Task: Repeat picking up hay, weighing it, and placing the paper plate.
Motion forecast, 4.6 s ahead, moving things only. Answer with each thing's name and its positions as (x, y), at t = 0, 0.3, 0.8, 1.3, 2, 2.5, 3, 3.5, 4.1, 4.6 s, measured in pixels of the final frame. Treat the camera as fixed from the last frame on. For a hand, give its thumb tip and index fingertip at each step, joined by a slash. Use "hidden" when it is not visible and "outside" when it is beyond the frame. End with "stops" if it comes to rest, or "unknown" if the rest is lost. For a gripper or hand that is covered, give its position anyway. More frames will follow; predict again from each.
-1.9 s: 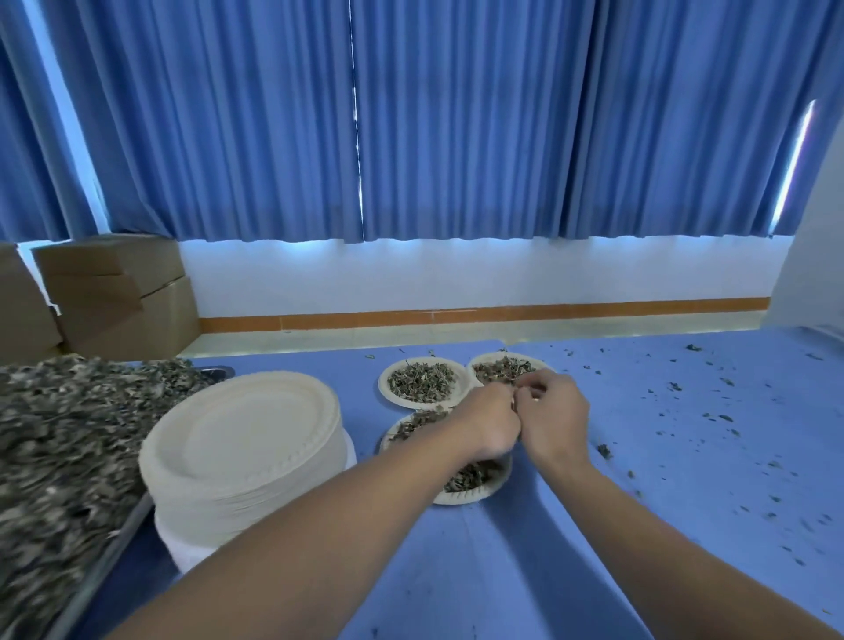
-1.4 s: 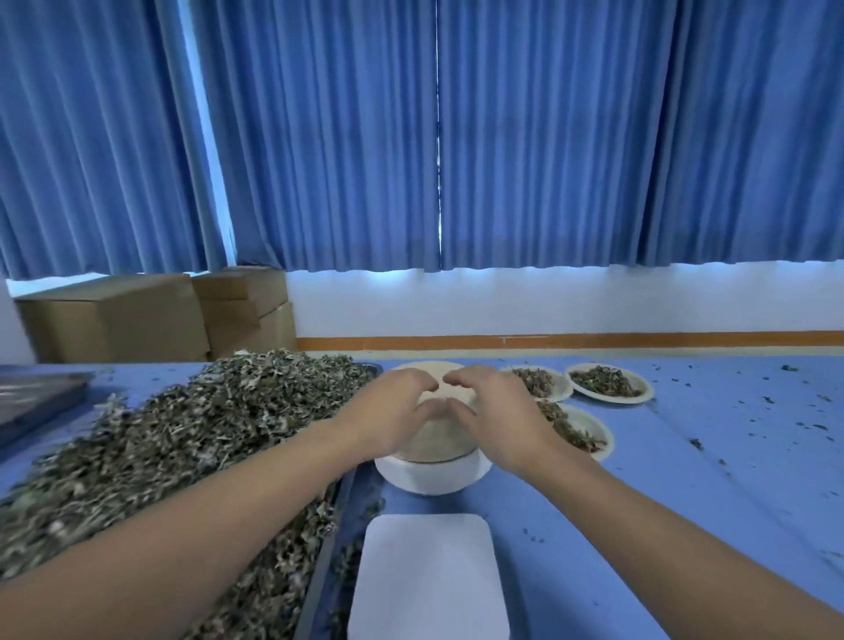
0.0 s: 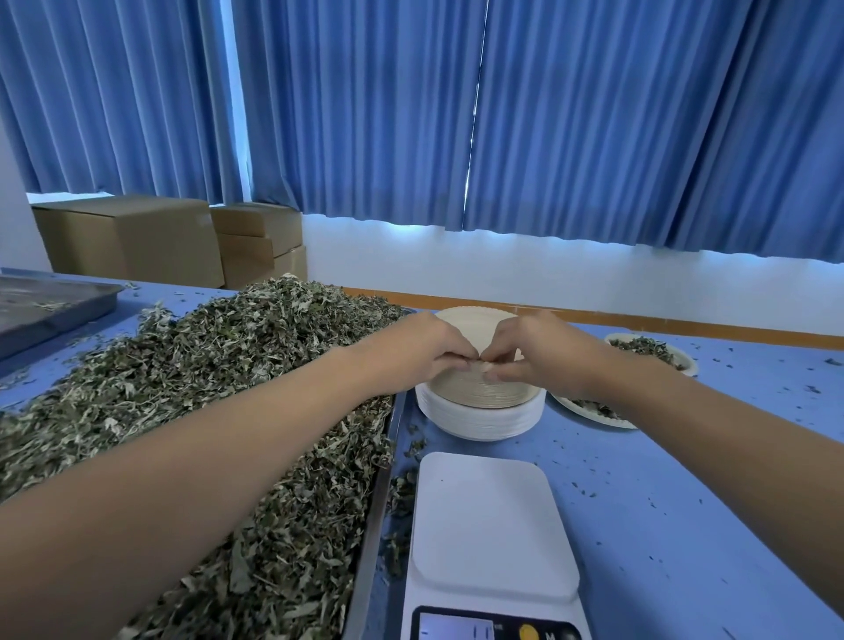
beige paper plate: (476, 330) (478, 330) (479, 332) (479, 332) (479, 323) (481, 330) (482, 330) (482, 321) (510, 492) (496, 500)
left hand: (468, 362)/(471, 371) (468, 361)/(480, 363) (467, 359)/(474, 371) (473, 358)/(470, 369) (466, 339)/(460, 341) (469, 349)/(467, 354) (473, 350)/(466, 357) (465, 325)/(473, 327) (449, 534)/(483, 531) (355, 462)/(353, 394)
right hand: (481, 375)/(475, 372) (481, 372)/(473, 364) (483, 367)/(480, 370) (476, 360)/(493, 366) (516, 354)/(513, 350) (486, 349)/(478, 354) (486, 347)/(481, 353) (507, 317)/(497, 311) (535, 551)/(511, 537) (634, 435)/(600, 461)

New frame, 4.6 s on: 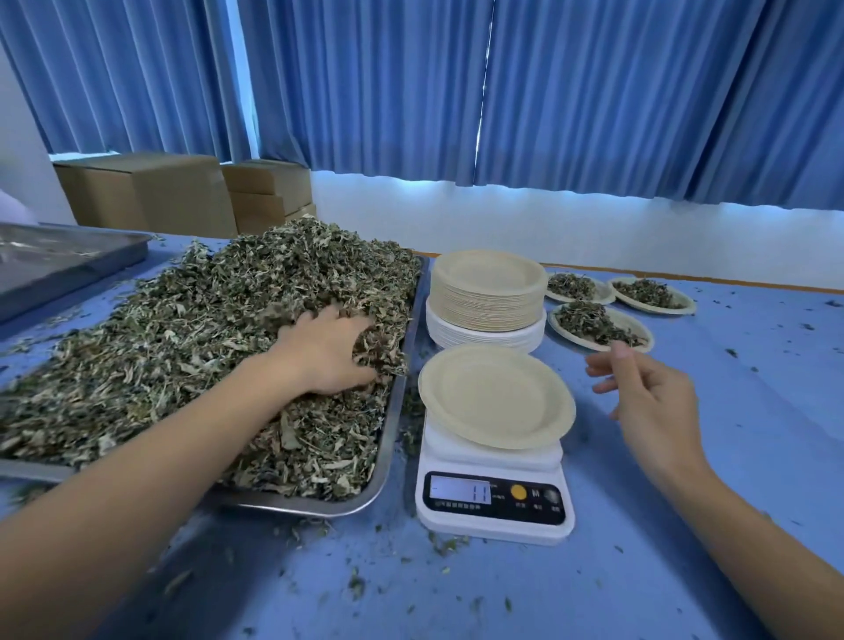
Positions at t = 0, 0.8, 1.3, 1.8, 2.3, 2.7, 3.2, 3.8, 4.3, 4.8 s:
handful of dried hay: hidden (353, 310) (471, 297) (497, 383) stops
left hand: (375, 373)/(372, 319) (358, 328)/(349, 312) (480, 321)/(473, 305) (479, 335)/(476, 320) (376, 398)/(376, 365) (364, 390)/(374, 367) (493, 392)/(500, 370) (475, 346)/(478, 338) (378, 298)/(384, 293) (429, 332)/(435, 323)
right hand: (618, 344)/(588, 368) (604, 367)/(582, 394) (599, 370)/(579, 398) (597, 372)/(579, 399) stops

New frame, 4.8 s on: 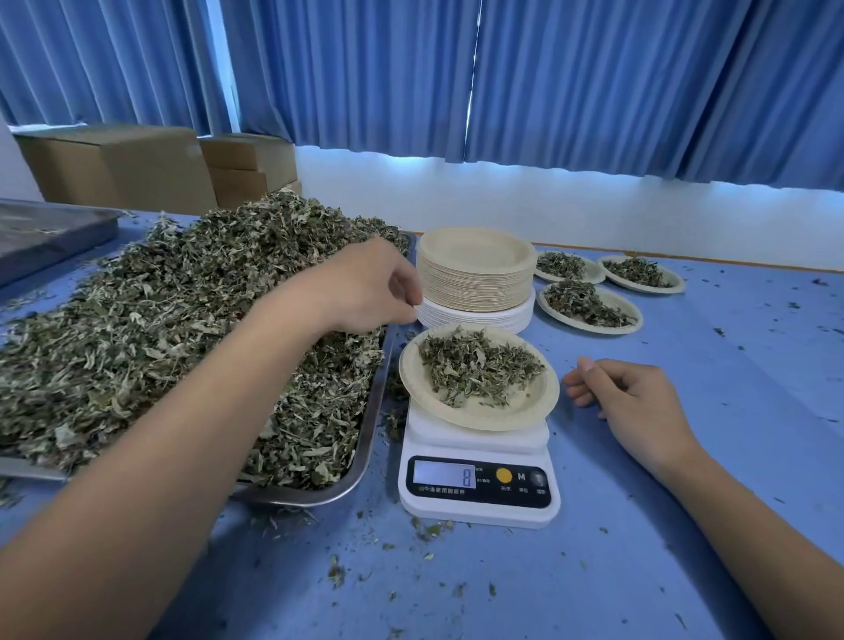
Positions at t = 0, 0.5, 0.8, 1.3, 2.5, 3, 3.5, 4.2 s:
beige paper plate: (479, 376) (479, 376) (480, 376) (611, 358) (689, 316) stops
handful of dried hay: (479, 367) (479, 367) (479, 367) (616, 348) (691, 307) stops
left hand: (413, 313)/(420, 304) (461, 328)/(460, 317) (430, 341)/(416, 343) (557, 357)/(539, 331) (691, 338)/(702, 335) (575, 281)/(584, 285) (474, 265)/(473, 278) (477, 268)/(476, 272)
right hand: (583, 357)/(567, 383) (585, 359)/(566, 383) (574, 353)/(558, 366) (652, 349)/(662, 338) (743, 318)/(745, 327) (598, 267)/(572, 264) (486, 266)/(495, 278) (481, 267)/(489, 279)

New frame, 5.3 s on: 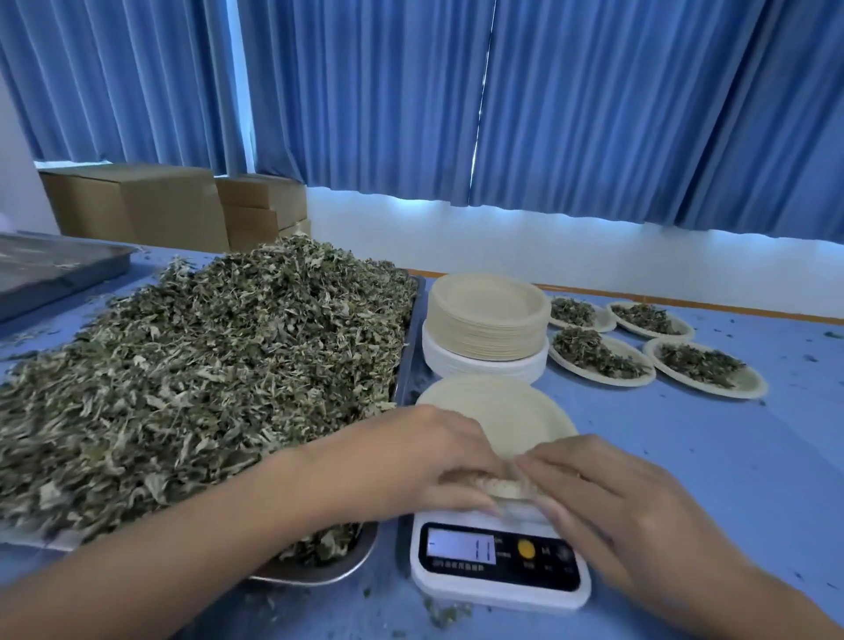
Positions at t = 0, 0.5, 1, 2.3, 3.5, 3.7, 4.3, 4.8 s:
beige paper plate: (498, 425) (496, 429) (496, 429) (496, 429) (506, 435) (573, 432) (740, 413) (779, 444)
handful of dried hay: hidden hidden (377, 365) (490, 427) (505, 431) (573, 427) (742, 407) (774, 438)
left hand: (504, 492)/(507, 473) (370, 438)/(385, 403) (357, 384)/(378, 360) (421, 358)/(439, 338) (470, 415)/(440, 401) (521, 417)/(496, 401) (663, 391)/(667, 396) (705, 426)/(697, 425)
right hand: (542, 486)/(523, 456) (620, 400)/(588, 416) (602, 405)/(576, 431) (596, 407)/(572, 433) (573, 423)/(574, 420) (627, 420)/(621, 417) (777, 408)/(785, 413) (806, 424)/(813, 428)

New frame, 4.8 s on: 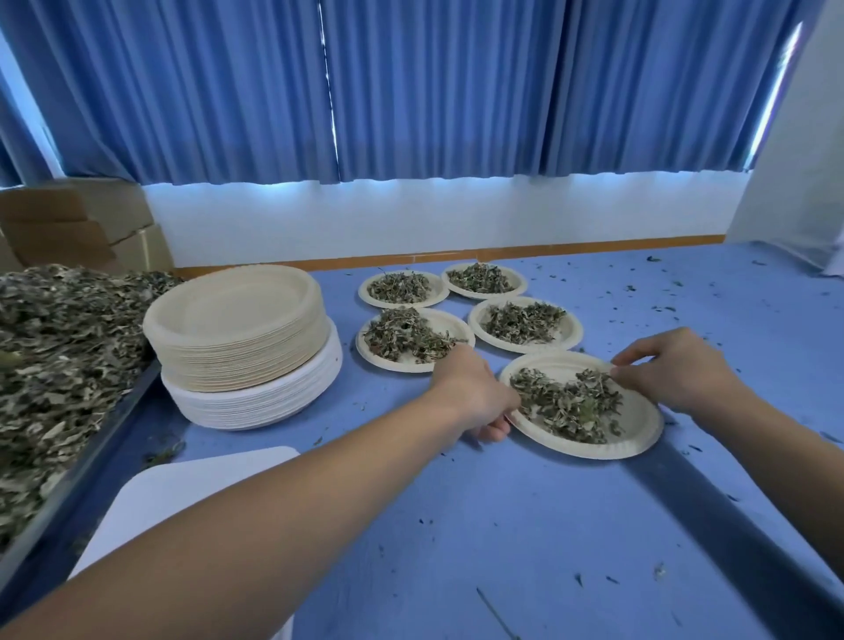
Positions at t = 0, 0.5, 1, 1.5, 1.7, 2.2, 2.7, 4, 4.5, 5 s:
beige paper plate: (580, 404) (557, 425) stops
beige paper plate: (233, 306) (233, 306) (233, 306) (219, 299) (214, 301) (212, 300) (149, 346) (240, 495) stops
handful of dried hay: (567, 402) (557, 412) (542, 424) stops
handful of dried hay: hidden hidden hidden hidden hidden hidden hidden hidden (10, 394) (223, 493)
left hand: (509, 403)/(500, 404) (429, 348)/(439, 347) (185, 341)/(196, 350) (183, 340)/(204, 334) (182, 341)/(203, 335) (178, 339)/(204, 330) outside/(14, 320) outside outside (117, 505)/(143, 424)
right hand: (610, 370)/(614, 373) (479, 350)/(468, 351) (206, 322)/(234, 332) (211, 335)/(252, 340) (204, 335)/(245, 341) (193, 333)/(252, 339) (246, 370)/(202, 371) (354, 436)/(351, 458) stops

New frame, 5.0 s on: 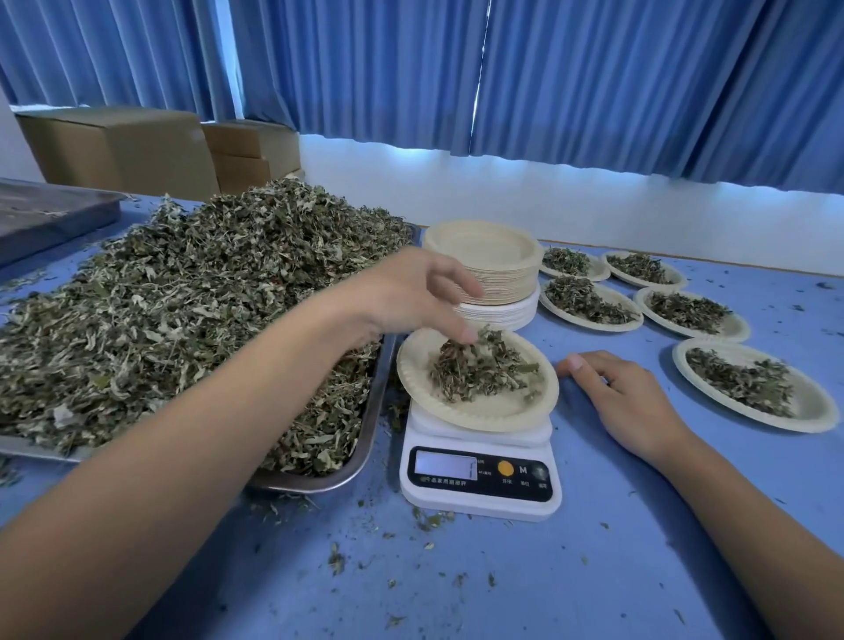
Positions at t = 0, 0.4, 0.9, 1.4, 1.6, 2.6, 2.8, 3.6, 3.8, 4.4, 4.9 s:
pinch of dried hay: hidden hidden hidden hidden hidden (380, 287) (438, 297) (436, 348) (436, 348) (439, 363) (412, 296)
left hand: (472, 344)/(481, 303) (360, 361)/(366, 321) (353, 344)/(359, 331) (418, 318)/(413, 326) (435, 335)/(425, 339) (375, 300)/(374, 285) (444, 313)/(440, 301) (380, 307)/(389, 287) (419, 312)/(414, 299) (461, 346)/(437, 337) (417, 296)/(413, 289)
right hand: (572, 358)/(553, 375) (571, 358)/(554, 376) (572, 357)/(553, 374) (567, 343)/(552, 357) (549, 354)/(539, 357) (588, 344)/(572, 362) (589, 345)/(573, 362) (586, 347)/(570, 362) (585, 347)/(569, 363) (564, 348)/(550, 361) (569, 348)/(555, 361)

